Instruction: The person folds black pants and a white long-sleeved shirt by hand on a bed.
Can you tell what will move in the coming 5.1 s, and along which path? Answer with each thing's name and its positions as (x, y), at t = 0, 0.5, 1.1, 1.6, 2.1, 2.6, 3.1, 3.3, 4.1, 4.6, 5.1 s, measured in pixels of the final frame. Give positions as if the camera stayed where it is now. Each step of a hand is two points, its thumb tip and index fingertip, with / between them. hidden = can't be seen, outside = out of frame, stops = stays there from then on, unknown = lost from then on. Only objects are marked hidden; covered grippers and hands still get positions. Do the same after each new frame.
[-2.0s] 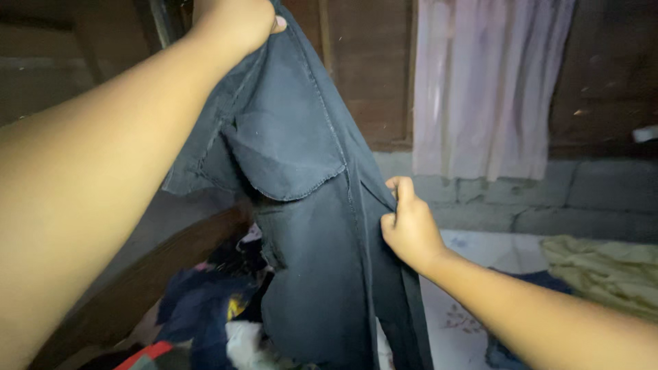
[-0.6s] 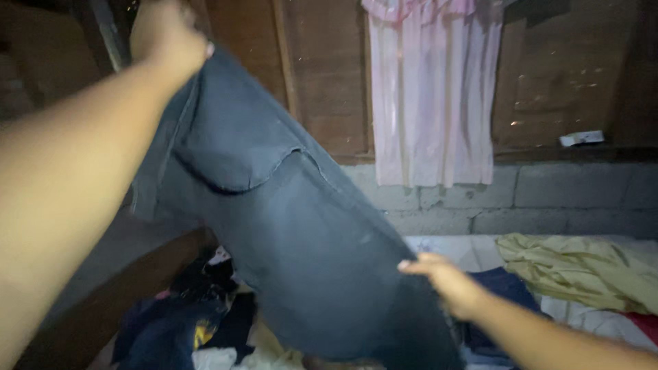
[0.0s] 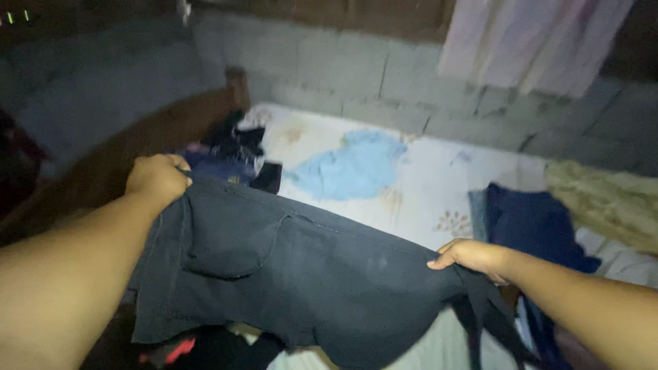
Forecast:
black pants: (319, 283) (302, 310) (309, 336) (291, 304) (296, 305) (300, 311) (297, 309) (300, 308) (293, 305) (337, 312) (364, 283)
left hand: (187, 180)/(187, 173) (188, 248)/(184, 231) (315, 298)/(322, 264) (332, 316)/(337, 308) (353, 289)/(352, 284) (361, 323)/(364, 323) (344, 321)/(350, 319) (342, 322)/(346, 320) (331, 327)/(336, 323) (352, 268)/(352, 270) (369, 238)/(366, 237)
right hand: (430, 265)/(432, 267) (391, 276)/(394, 280) (360, 290)/(367, 298) (394, 349)/(418, 341) outside outside outside outside (500, 353)/(503, 358) (546, 264)/(550, 266) (559, 223)/(555, 222)

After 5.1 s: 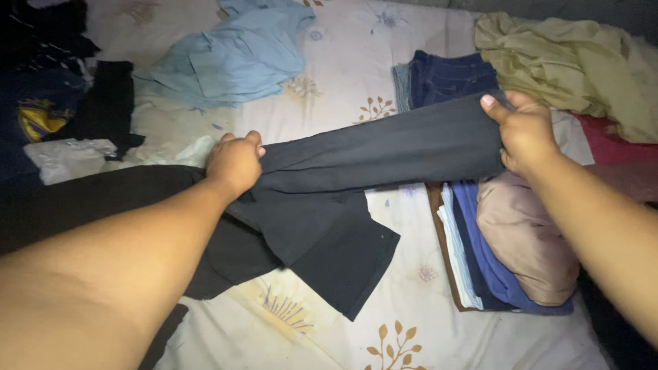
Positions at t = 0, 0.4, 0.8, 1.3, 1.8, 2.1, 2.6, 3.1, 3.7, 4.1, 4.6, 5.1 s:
black pants: (257, 211) (255, 216) (264, 208) (260, 210) (278, 205) (280, 200) (254, 212) (259, 236) (233, 202) (216, 205) (213, 220) (206, 211)
left hand: (260, 150)/(257, 148) (282, 179)/(277, 175) (284, 149)/(286, 142) (273, 142)/(278, 132) (291, 139)/(295, 136) (305, 138)/(303, 129) (236, 182)/(234, 176) (273, 197)/(273, 184) (273, 243)/(287, 243) (265, 268)/(265, 275) (327, 229)/(324, 208) (306, 198)/(310, 196)
right hand: (486, 98)/(482, 97) (461, 140)/(464, 91) (466, 115)/(459, 103) (451, 106)/(452, 91) (364, 133)/(373, 101) (307, 143)/(310, 131) (312, 151)/(319, 141) (310, 140)/(314, 130) (364, 241)/(350, 220) (338, 251)/(333, 261) (432, 167)/(432, 163) (434, 162)/(435, 160)

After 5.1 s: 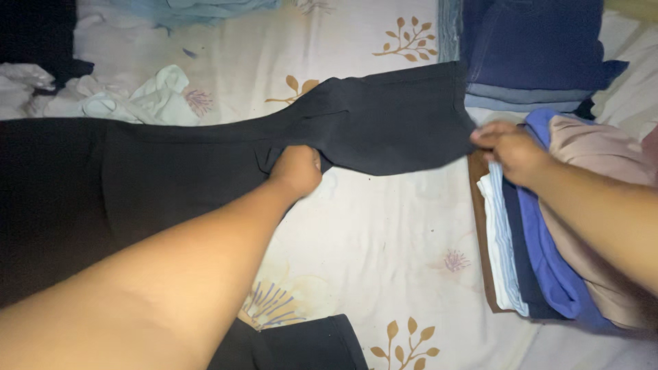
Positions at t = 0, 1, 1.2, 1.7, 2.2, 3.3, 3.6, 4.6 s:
black pants: (190, 175) (208, 177) (200, 170) (253, 194) (250, 198) (236, 175) (229, 175) (193, 176)
left hand: (311, 170)/(316, 168) (338, 201)/(336, 199) (284, 138)/(287, 139) (289, 146)/(286, 134) (280, 161)/(275, 143) (248, 110)/(241, 108) (238, 122)/(233, 117) (277, 179)/(276, 155)
right hand: (474, 141)/(475, 139) (483, 141)/(504, 141) (473, 109)/(491, 110) (475, 91)/(476, 100) (463, 85)/(456, 116) (501, 81)/(505, 56) (499, 118)/(505, 63) (312, 146)/(299, 131)

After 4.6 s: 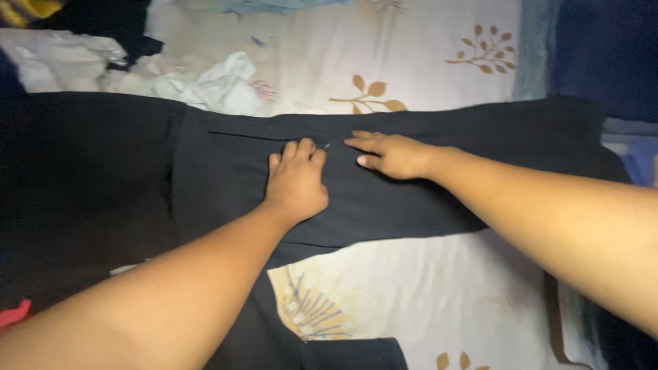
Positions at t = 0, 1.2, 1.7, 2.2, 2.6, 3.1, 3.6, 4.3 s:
black pants: (236, 175) (227, 159) (271, 208) (268, 201) (243, 208) (251, 188) (234, 195) (228, 189)
left hand: (321, 189)/(324, 163) (310, 163)/(299, 153) (280, 159)/(239, 136) (247, 136)/(230, 114) (231, 132)/(236, 121) (225, 129)/(220, 118) (309, 199)/(285, 170) (268, 257)/(275, 253)
right hand: (363, 159)/(349, 140) (314, 160)/(323, 116) (301, 155)/(303, 130) (308, 133)/(313, 104) (255, 228)/(244, 200) (266, 241)/(261, 243) (314, 247)/(298, 233) (340, 254)/(328, 204)

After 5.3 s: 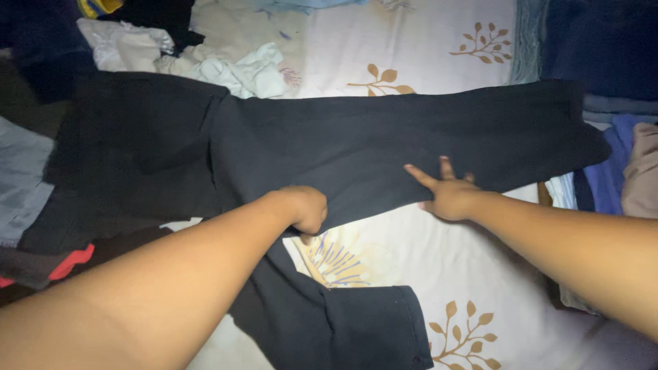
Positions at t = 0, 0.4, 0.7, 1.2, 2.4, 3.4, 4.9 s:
black pants: (272, 154) (261, 149) (273, 139) (276, 148) (294, 141) (274, 167) (270, 192)
left hand: (310, 237)/(315, 226) (357, 178)/(353, 169) (408, 168)/(397, 127) (399, 135)/(382, 112) (454, 157)/(442, 120) (377, 238)/(412, 217) (249, 210)/(244, 218)
right hand: (419, 206)/(406, 168) (466, 201)/(471, 183) (455, 170)/(465, 159) (411, 130)/(417, 107) (460, 177)/(474, 147) (489, 197)/(489, 200) (364, 259)/(370, 264)

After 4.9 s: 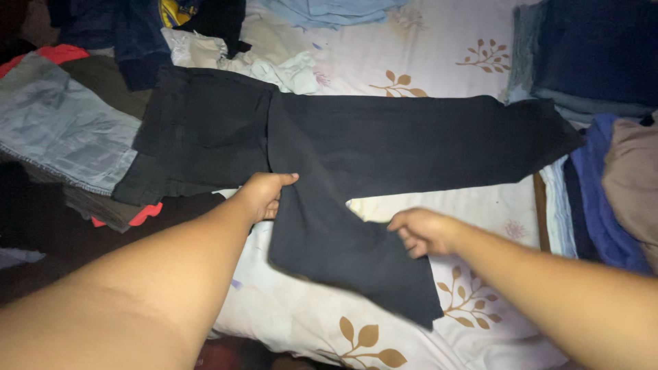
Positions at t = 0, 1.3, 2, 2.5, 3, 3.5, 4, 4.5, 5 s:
black pants: (314, 164) (321, 129) (313, 124) (303, 137) (297, 125) (301, 130) (303, 131) (297, 134) (307, 125)
left hand: (296, 178)/(287, 189) (430, 101)/(426, 126) (448, 100)/(423, 93) (417, 150)/(404, 138) (370, 130)/(364, 126) (374, 131)/(365, 114) (374, 114)/(356, 100) (357, 142)/(349, 121) (440, 132)/(420, 123)
right hand: (392, 224)/(398, 228) (400, 260)/(414, 210) (470, 189)/(458, 174) (559, 129)/(535, 151) (539, 138)/(524, 120) (522, 145)/(555, 123) (522, 133)/(522, 127) (554, 111)/(557, 126) (592, 81)/(584, 84)

